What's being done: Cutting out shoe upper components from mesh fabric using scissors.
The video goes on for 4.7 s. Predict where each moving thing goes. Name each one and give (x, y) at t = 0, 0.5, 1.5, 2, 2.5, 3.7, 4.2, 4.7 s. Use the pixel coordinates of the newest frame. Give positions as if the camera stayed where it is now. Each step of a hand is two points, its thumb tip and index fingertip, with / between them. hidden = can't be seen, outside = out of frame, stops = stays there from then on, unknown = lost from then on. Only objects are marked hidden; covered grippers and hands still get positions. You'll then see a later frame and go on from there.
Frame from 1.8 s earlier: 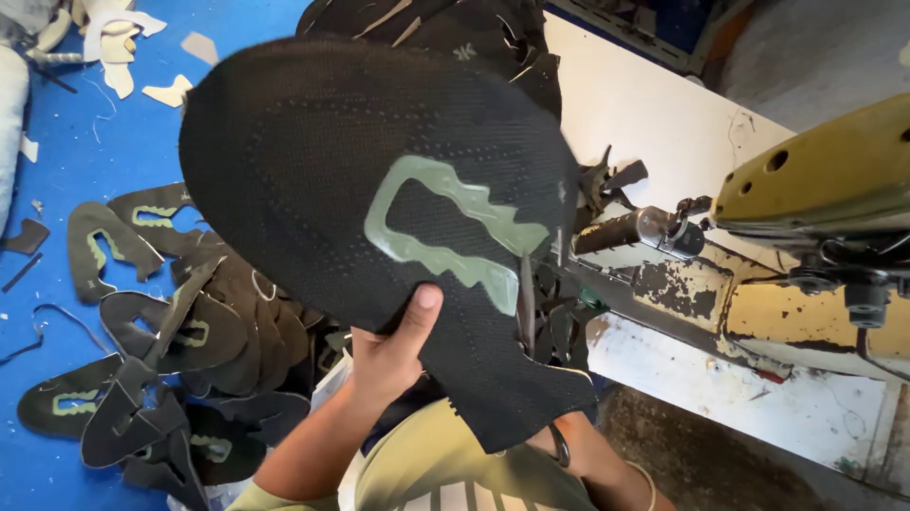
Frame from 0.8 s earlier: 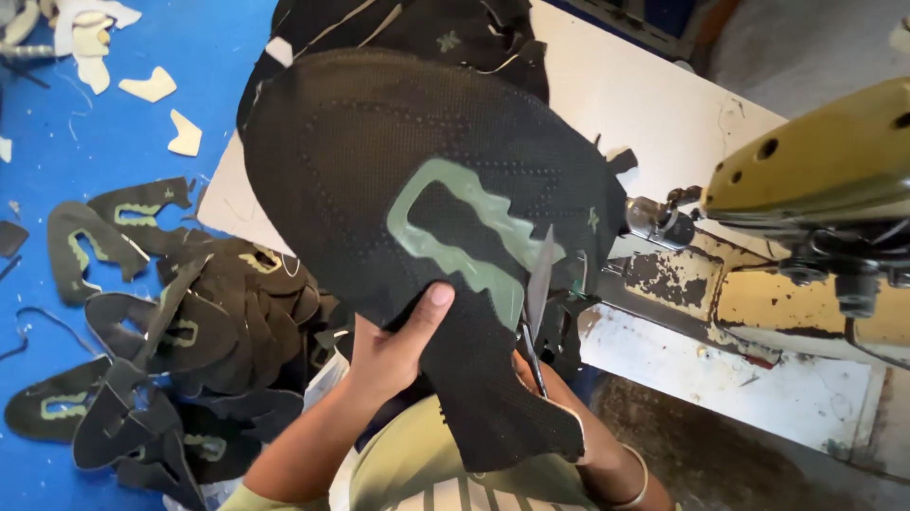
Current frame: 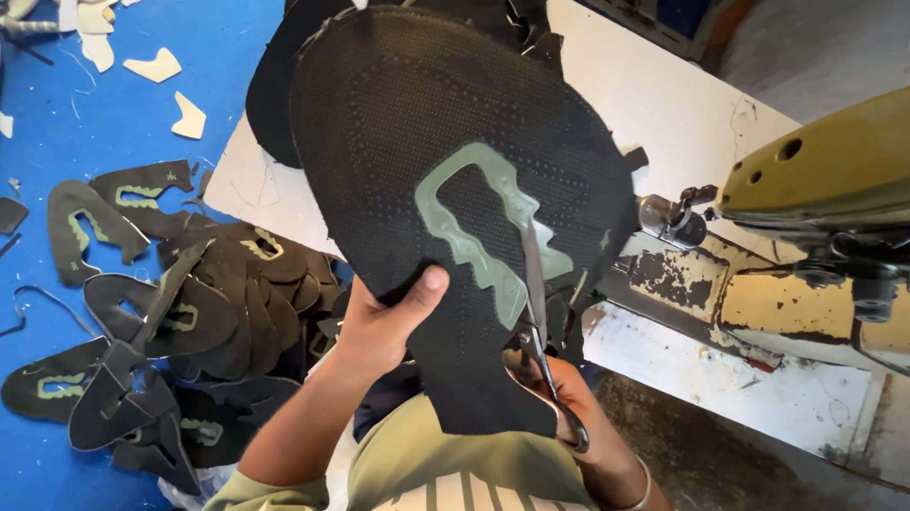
metal scissors: (537, 338) (527, 347) (524, 343) (520, 347) (525, 348) (522, 341) (526, 345) (537, 319)
black mesh shoe upper with green trim: (462, 199) (470, 214) (488, 239) (492, 257) (495, 261) (498, 271) (498, 282) (512, 263)
left hand: (437, 278)/(441, 247) (432, 279)/(438, 250) (443, 284)/(440, 227) (449, 304)/(451, 237) (457, 305)/(456, 245) (461, 300)/(466, 257) (471, 310)/(476, 268) (478, 300)/(472, 254)
right hand: (516, 392)/(493, 377) (519, 414)/(504, 394) (514, 409)/(510, 394) (518, 416)/(511, 393) (514, 408)/(505, 384) (508, 405)/(487, 364) (521, 417)/(508, 370) (522, 385)/(498, 337)

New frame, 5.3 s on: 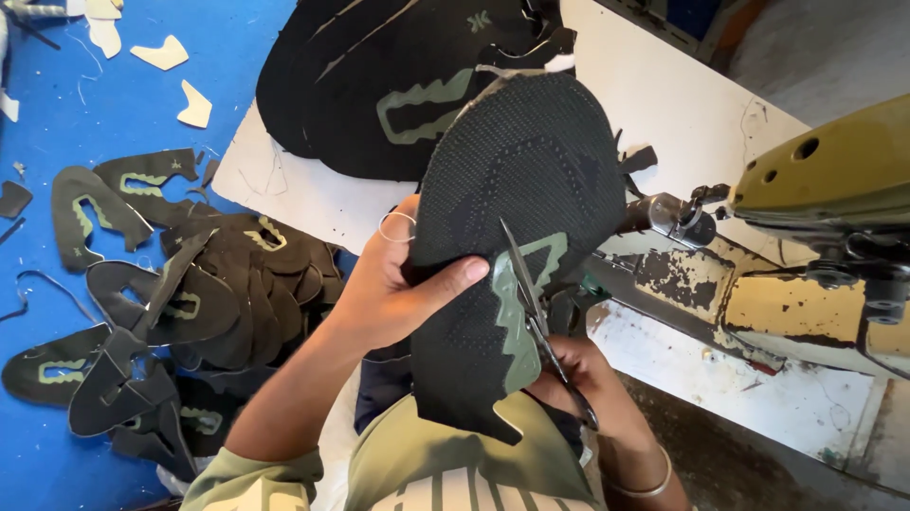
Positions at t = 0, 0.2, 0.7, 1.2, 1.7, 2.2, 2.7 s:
metal scissors: (539, 321) (540, 311) (546, 300) (549, 269) (535, 316) (559, 269) (520, 310)
black mesh shoe upper with green trim: (509, 253) (513, 262) (528, 251) (514, 266) (505, 281) (525, 281) (496, 292)
left hand: (474, 269)/(468, 208) (485, 278)/(481, 241) (470, 250)/(465, 176) (489, 310)/(496, 233) (470, 281)/(468, 209) (486, 299)/(481, 249) (458, 304)/(454, 247)
right hand: (528, 382)/(511, 369) (528, 385)/(504, 335) (548, 372)/(523, 309) (543, 365)/(542, 317) (542, 385)/(517, 311) (479, 376)/(476, 336) (518, 397)/(518, 377)

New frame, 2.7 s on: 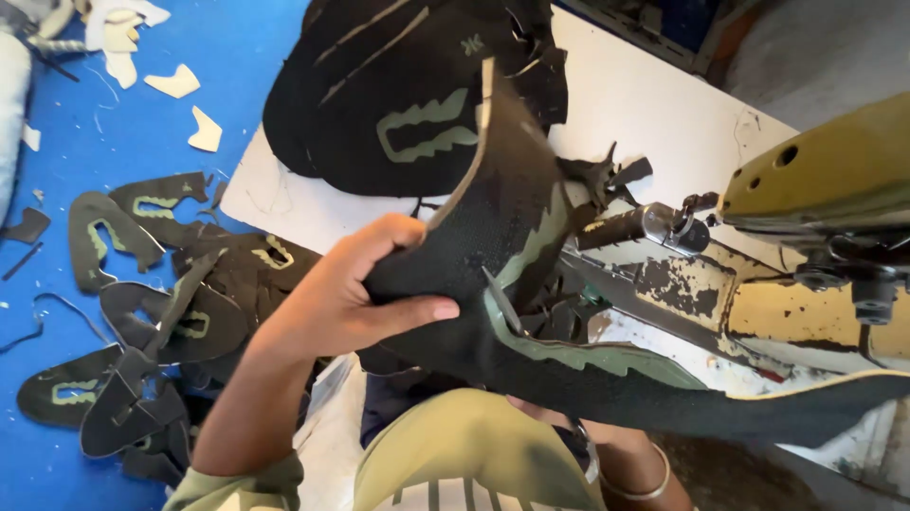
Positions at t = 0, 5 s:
left hand: (447, 317)/(441, 262) (454, 276)/(455, 265)

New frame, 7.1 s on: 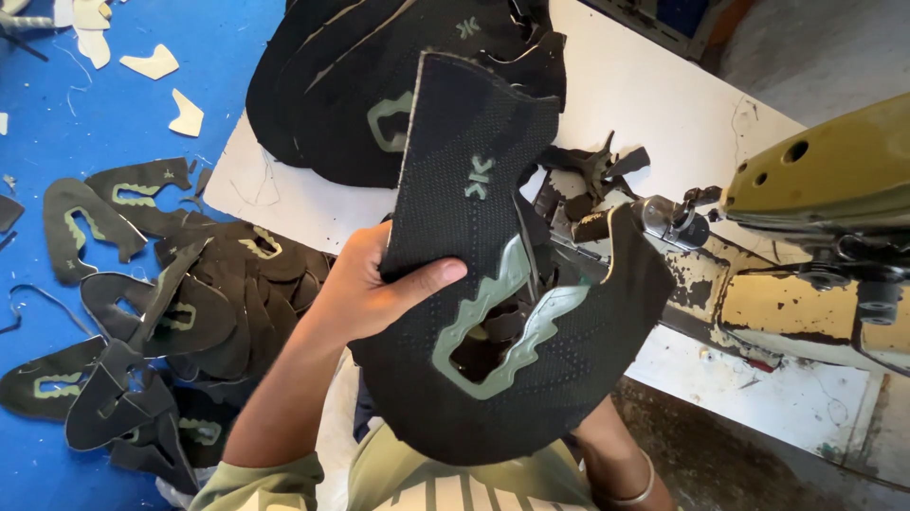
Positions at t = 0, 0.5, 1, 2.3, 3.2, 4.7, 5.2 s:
metal scissors: (539, 277) (539, 371) (555, 299) (624, 250) (534, 367) (528, 298) (543, 326)
black mesh shoe upper with green trim: (486, 305) (276, 352) (181, 330) stops
black mesh shoe upper with green trim: (384, 121) (384, 121) (384, 121) (475, 239) (380, 159) (418, 181) (461, 208)
left hand: (452, 272)/(455, 256) (207, 328)/(190, 296) (180, 303)/(115, 300) (370, 258)/(398, 216) (396, 245)/(380, 197) (446, 268)/(443, 237) (463, 293)/(468, 267)
right hand: (509, 374)/(504, 341) (528, 358)/(511, 365) (546, 343)/(531, 349) (513, 287)/(553, 256) (507, 387)/(511, 388) (516, 400)/(513, 353) (534, 372)/(492, 340)

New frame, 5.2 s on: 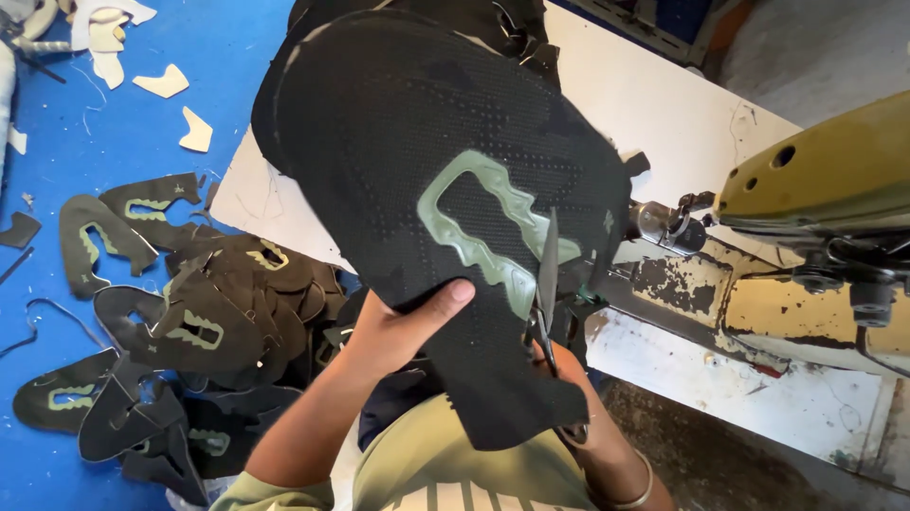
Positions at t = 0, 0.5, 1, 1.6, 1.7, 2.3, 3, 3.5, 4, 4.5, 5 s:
metal scissors: (543, 324) (532, 329) (526, 339) (523, 337) (523, 338) (519, 349) (521, 349) (538, 338) (528, 342) (522, 341) (532, 339)
black mesh shoe upper with green trim: (458, 206) (468, 201) (483, 219) (477, 225) (476, 227) (487, 249) (495, 268) (499, 256) (488, 258) (496, 277) (504, 277)
left hand: (463, 290)/(467, 265) (445, 273)/(449, 246) (446, 269)/(447, 250) (435, 263)/(429, 230) (433, 262)/(428, 227) (451, 292)/(456, 255) (462, 308)/(468, 275) (468, 301)/(464, 264) (452, 286)/(448, 226) (465, 305)/(471, 244) (471, 303)/(469, 228)
right hand: (535, 369)/(493, 338) (515, 390)/(513, 388) (523, 407)/(517, 394) (513, 404)/(534, 408) (513, 404)/(535, 410) (525, 415)/(522, 401) (514, 416)/(518, 392) (507, 392)/(482, 362) (515, 396)/(525, 406) (509, 405)/(503, 379) (518, 400)/(503, 346)

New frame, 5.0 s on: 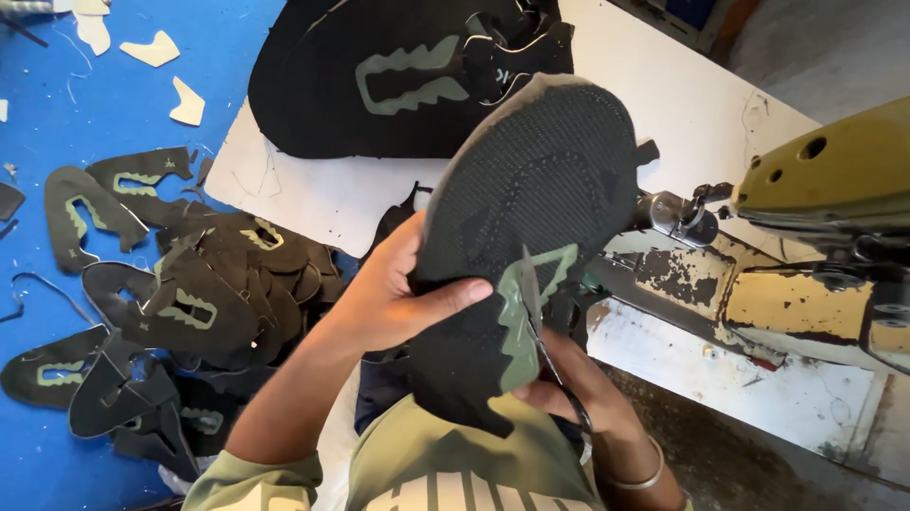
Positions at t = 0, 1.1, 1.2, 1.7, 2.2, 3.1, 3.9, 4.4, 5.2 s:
metal scissors: (536, 326) (533, 310) (533, 307) (524, 303) (524, 307) (537, 303) (535, 265) (537, 272) (514, 296)
black mesh shoe upper with green trim: (515, 263) (510, 252) (505, 244) (506, 248) (506, 249) (514, 261) (505, 260) (511, 270) (497, 277)
left hand: (480, 288)/(480, 211) (473, 261)/(467, 201) (466, 254)/(457, 195) (466, 253)/(458, 205) (462, 254)/(455, 211) (459, 266)/(454, 174) (476, 278)/(472, 241) (461, 287)/(449, 208) (452, 287)/(456, 222)
right hand: (520, 387)/(506, 333) (525, 376)/(504, 326) (527, 379)/(504, 326) (532, 378)/(491, 326) (524, 376)/(492, 323) (544, 368)/(509, 311) (505, 397)/(487, 343) (506, 406)/(487, 383) (514, 370)/(516, 341)

